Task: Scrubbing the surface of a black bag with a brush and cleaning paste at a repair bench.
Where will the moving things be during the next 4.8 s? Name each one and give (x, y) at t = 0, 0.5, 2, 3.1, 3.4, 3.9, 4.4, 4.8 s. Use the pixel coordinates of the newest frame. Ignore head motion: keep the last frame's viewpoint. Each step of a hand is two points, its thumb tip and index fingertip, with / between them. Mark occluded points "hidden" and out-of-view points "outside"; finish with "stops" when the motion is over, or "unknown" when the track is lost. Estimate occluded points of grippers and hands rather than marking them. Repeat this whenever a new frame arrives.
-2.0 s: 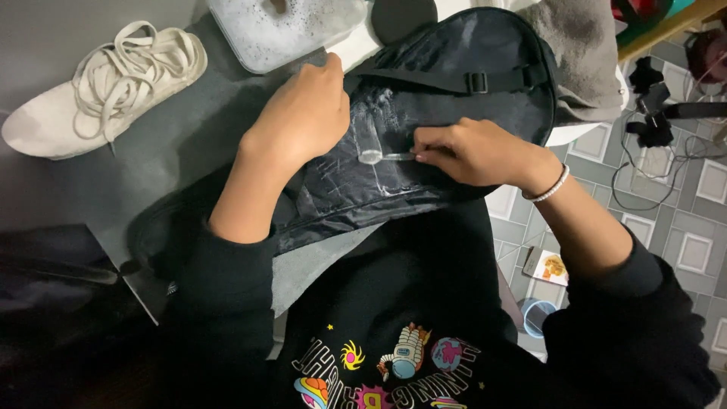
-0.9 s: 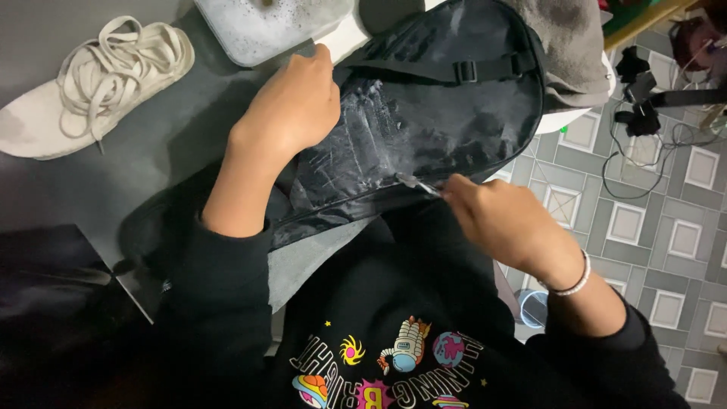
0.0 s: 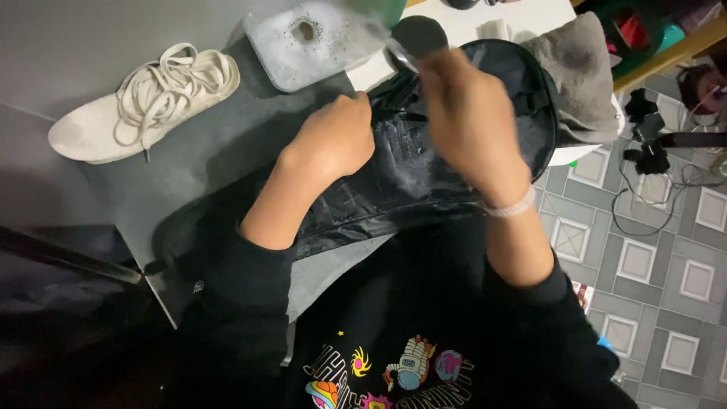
clear toothbrush: (398, 51) (397, 68) (407, 135) (370, 184) (386, 176) (344, 213) (346, 218) (389, 201)
left hand: (349, 125)/(355, 132) (351, 119)/(354, 128) (356, 114)/(349, 90) (364, 105)/(353, 94) (363, 105)/(353, 87) (361, 105)/(349, 115) stops
right hand: (434, 74)/(427, 73) (429, 85)/(431, 89) (423, 161)/(421, 158) (383, 207)/(388, 208) (405, 198)/(402, 196) (362, 230)/(361, 230) (365, 241)/(366, 238) (403, 228)/(405, 225)

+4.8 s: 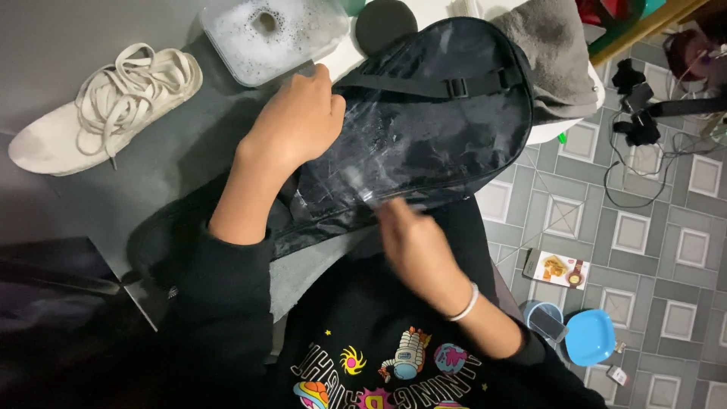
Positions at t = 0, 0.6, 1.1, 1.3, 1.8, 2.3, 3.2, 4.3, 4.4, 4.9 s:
clear toothbrush: (366, 193) (340, 225) (348, 218) (344, 183) (332, 159) (333, 189) (335, 166) (351, 155) (380, 132) (375, 134)
left hand: (330, 97)/(320, 106) (324, 96)/(314, 109) (324, 96)/(315, 109) (321, 102)/(305, 120) (322, 109)/(303, 123) (322, 110)/(304, 120) (326, 113)/(306, 116) stops
right hand: (382, 220)/(384, 216) (360, 246)/(366, 248) (369, 239)/(369, 237) (380, 197)/(377, 197) (345, 163)/(345, 167) (357, 182)/(355, 188) (363, 173)/(367, 167) (370, 171)/(378, 172) (397, 148)/(403, 152) (392, 154)/(392, 151)

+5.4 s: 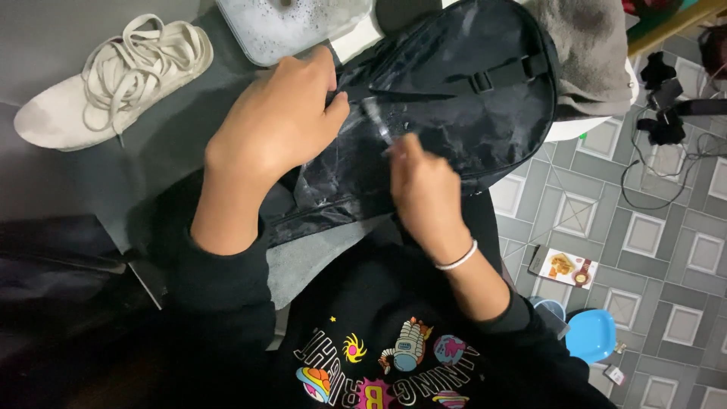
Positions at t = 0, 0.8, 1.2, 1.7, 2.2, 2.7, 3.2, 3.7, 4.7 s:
clear toothbrush: (382, 127) (386, 135) (367, 155) (388, 145) (387, 154) (354, 192) (336, 209) (368, 196) (386, 137)
left hand: (340, 95)/(321, 93) (341, 96)/(324, 93) (340, 97)/(320, 96) (341, 99)/(324, 99) (343, 101)/(325, 100) (341, 98)/(322, 102) (340, 98)/(320, 104) (336, 97)/(321, 95) (334, 99)/(314, 105)
right hand: (395, 153)/(402, 156) (403, 161)/(410, 165) (383, 178)/(391, 180) (405, 175)/(411, 175) (405, 188)/(406, 185) (379, 220)/(378, 212) (360, 234)/(364, 229) (395, 224)/(393, 212) (415, 140)/(422, 141)

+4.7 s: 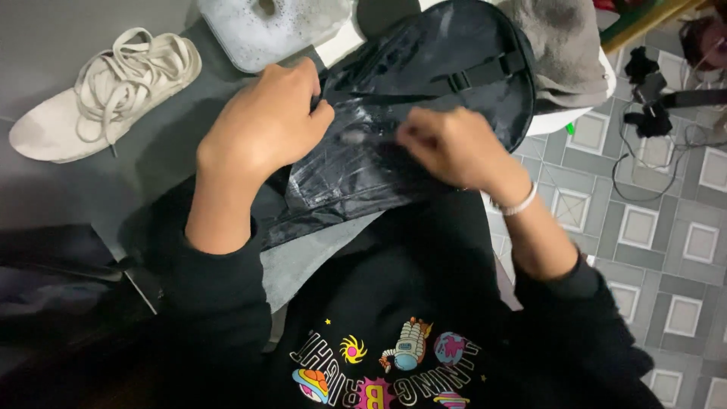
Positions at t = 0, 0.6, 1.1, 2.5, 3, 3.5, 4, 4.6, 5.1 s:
clear toothbrush: (375, 137) (389, 127) (385, 116) (359, 133) (356, 163) (344, 175) (336, 187) (323, 196) (321, 163)
right hand: (402, 139)/(409, 140) (418, 128)/(416, 131) (414, 122)/(414, 124) (385, 134)/(389, 139) (383, 159)/(379, 164) (371, 167)/(369, 172) (356, 174)/(365, 185) (345, 185)/(349, 193) (342, 166)/(334, 172)

